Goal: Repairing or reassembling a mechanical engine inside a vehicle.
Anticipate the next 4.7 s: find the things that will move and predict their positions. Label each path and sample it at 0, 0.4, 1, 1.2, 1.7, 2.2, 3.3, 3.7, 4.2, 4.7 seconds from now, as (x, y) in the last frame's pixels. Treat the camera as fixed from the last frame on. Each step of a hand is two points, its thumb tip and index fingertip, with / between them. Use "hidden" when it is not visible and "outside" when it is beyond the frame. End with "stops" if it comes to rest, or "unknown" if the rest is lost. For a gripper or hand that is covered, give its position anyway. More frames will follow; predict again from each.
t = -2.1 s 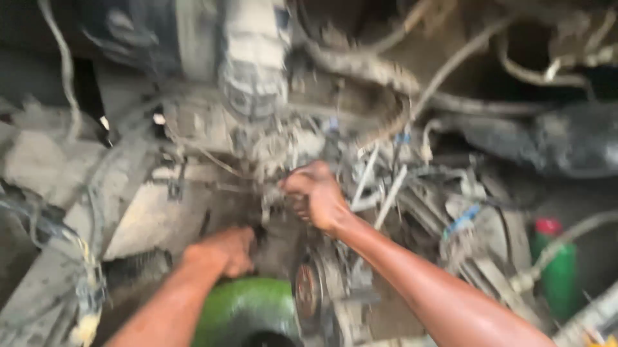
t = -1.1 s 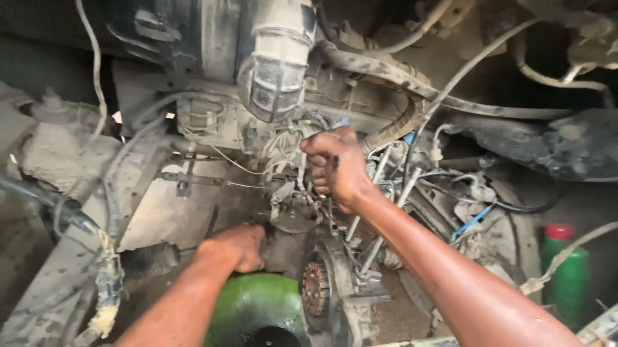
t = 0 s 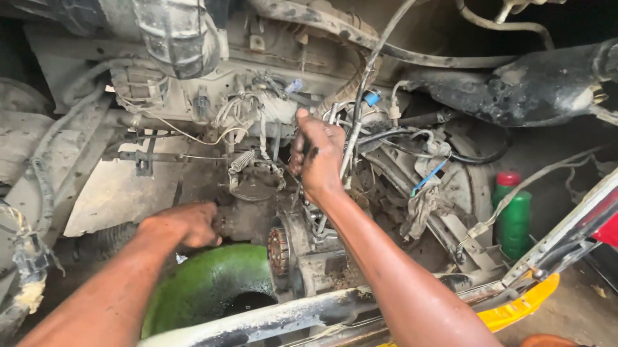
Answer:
green-handled screwdriver: (303, 178) (291, 173) (290, 174) (278, 172) (293, 161) (287, 144) (273, 151) (263, 172) (276, 151) (270, 165)
left hand: (219, 244)/(209, 223) (216, 239)/(207, 224) (215, 244)/(206, 228) (216, 245)/(207, 228) (213, 243)/(203, 226) (212, 237)/(208, 219) (210, 245)/(204, 224) (206, 244)/(201, 221) (192, 262)/(185, 244) (190, 264)/(180, 252)
right hand: (309, 111)/(309, 145) (304, 133)/(301, 162) (298, 134)/(291, 147) (288, 131)/(291, 151) (294, 123)/(292, 129) (288, 106)/(291, 121) (269, 113)/(280, 128) (264, 108)/(269, 118) (269, 105)/(268, 115) (256, 124)/(263, 132)

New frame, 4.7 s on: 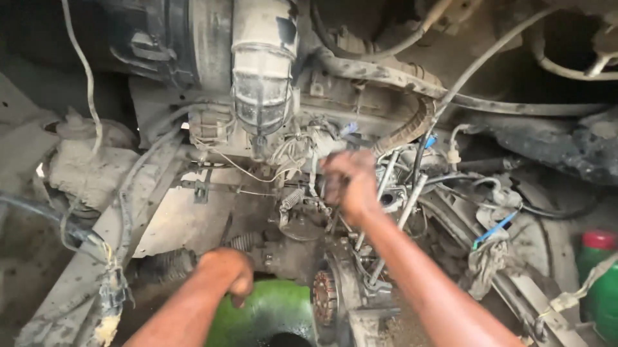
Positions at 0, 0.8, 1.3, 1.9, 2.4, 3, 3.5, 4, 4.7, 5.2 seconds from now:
green-handled screwdriver: (338, 206) (342, 189) (336, 197) (326, 218) (336, 188) (328, 191) (327, 194) (319, 202) (319, 203) (323, 213)
left hand: (247, 296)/(237, 281) (244, 291)/(234, 277) (241, 283)/(234, 270) (239, 290)/(231, 274) (235, 290)/(230, 275) (233, 294)/(231, 278) (239, 298)/(231, 285) stops
right hand: (327, 164)/(333, 172) (352, 144)/(344, 157) (328, 152)/(337, 163) (339, 156)/(325, 181) (326, 141)/(336, 155) (322, 142)/(327, 152) (321, 139)/(321, 142) (302, 156)/(306, 170) (297, 157)/(300, 169) (293, 156)/(308, 184)

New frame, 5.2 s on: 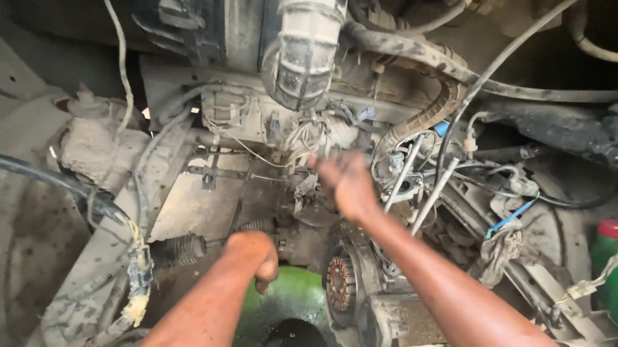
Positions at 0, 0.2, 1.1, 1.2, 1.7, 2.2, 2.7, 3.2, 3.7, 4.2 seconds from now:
green-handled screwdriver: (342, 207) (321, 220) (383, 205) (371, 220) (369, 211) (359, 251) (386, 268) (409, 282) (428, 293) (401, 238)
dirty beige rag: (500, 254) (500, 254) (500, 254) (500, 254) (500, 254) (500, 254) (500, 254) (488, 278) (372, 245) (380, 234)
left hand: (253, 290)/(242, 276) (252, 290)/(241, 275) (254, 303)/(241, 284) (254, 303)/(242, 283) (258, 299)/(245, 284) (261, 300)/(245, 286) (269, 282)/(264, 263) (292, 266)/(288, 257) (359, 245)/(353, 225) (380, 254)/(378, 238)
right hand: (312, 150)/(325, 179) (295, 180)/(317, 213) (390, 166)/(379, 182) (385, 174)/(377, 198) (381, 174)/(376, 193) (368, 219)/(359, 231) (380, 311)/(385, 310) (499, 255)/(518, 242) (395, 239)/(388, 222) (385, 263)/(388, 227)

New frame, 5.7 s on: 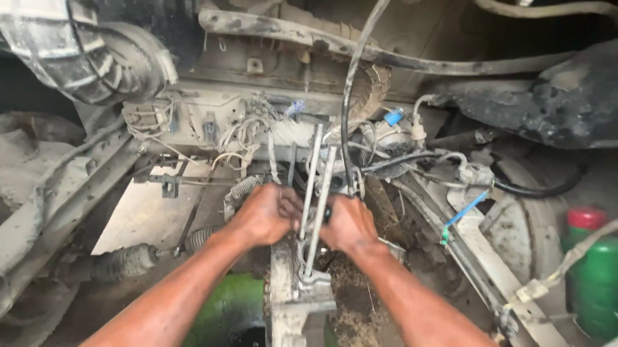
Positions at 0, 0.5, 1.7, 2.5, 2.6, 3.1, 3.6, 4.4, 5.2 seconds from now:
green-handled screwdriver: (325, 213) (330, 211) (333, 215) (334, 219) (336, 219) (337, 211) (340, 214) (346, 216) (348, 217)
dirty beige rag: (297, 212) (306, 214) (304, 250) (314, 257) (325, 254) (300, 224) (304, 241) (296, 240) (279, 255)
left hand: (296, 227)/(301, 217) (300, 221)/(305, 215) (288, 259)/(290, 260) (282, 260)/(292, 260) (289, 260)/(303, 255) (273, 243)/(286, 226) (285, 252)/(307, 234) (279, 248)/(285, 243) (269, 239)/(295, 231)
right hand: (300, 227)/(324, 212) (309, 222)/(335, 202) (320, 230)/(319, 212) (337, 237)/(336, 212) (335, 239)/(334, 211) (336, 227)/(332, 208) (342, 230)/(331, 211) (339, 227)/(333, 219) (335, 231)/(335, 219)

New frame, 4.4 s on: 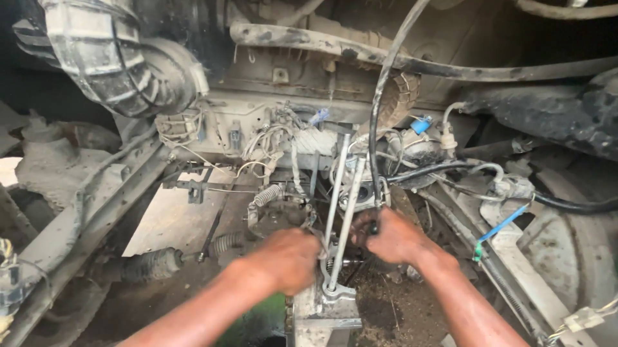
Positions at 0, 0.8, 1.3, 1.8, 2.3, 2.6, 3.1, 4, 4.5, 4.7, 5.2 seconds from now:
green-handled screwdriver: (368, 228) (370, 230) (368, 233) (370, 238) (366, 234) (363, 239) (384, 246) (365, 238) stops
dirty beige rag: (319, 251) (302, 265) (298, 294) (301, 256) (295, 283) (298, 298) (340, 285) (311, 283) (311, 309) (382, 289) (184, 305)
left hand: (302, 258)/(307, 253) (292, 249)/(317, 242) (305, 270)/(309, 269) (308, 249)/(320, 246) (313, 262)/(316, 252) (310, 273)/(320, 261) (327, 269)/(344, 265) (306, 268)/(322, 270) (304, 285)/(311, 285) (345, 319)/(366, 313) (204, 290)/(221, 291)
right hand: (361, 239)/(355, 231) (357, 243)/(357, 231) (356, 250)/(355, 231) (354, 252)/(355, 235) (356, 253)/(357, 233) (354, 255)/(354, 234) (382, 260)/(367, 238) (361, 255)/(354, 233) (369, 254)/(351, 233) (370, 256)/(349, 234) (348, 264)/(349, 245)

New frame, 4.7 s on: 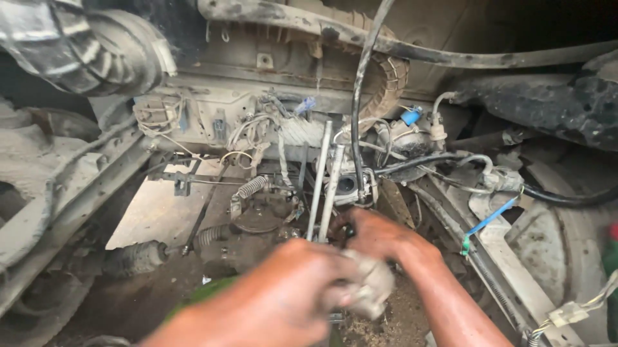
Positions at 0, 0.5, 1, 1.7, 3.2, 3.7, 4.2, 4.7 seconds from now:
green-handled screwdriver: (347, 230) (347, 234) (344, 240) (342, 234) (350, 224) (356, 204) (381, 207) (415, 222)
dirty beige rag: (365, 284) (152, 303) (208, 301) (275, 235) (294, 280) (299, 262) (314, 236) (217, 235)
left hand: (325, 316)/(348, 310) (174, 287)/(195, 288) (223, 283)/(229, 271) (277, 214)/(286, 211) (278, 259)/(295, 252) (309, 254)/(307, 239) (324, 214)/(325, 209) (238, 219)/(233, 206)
right hand: (356, 250)/(336, 227) (332, 259)/(335, 239) (334, 262)/(337, 241) (349, 250)/(342, 238) (338, 238)/(335, 224) (342, 210)/(341, 201) (436, 163)/(432, 177) (474, 171)/(471, 186)

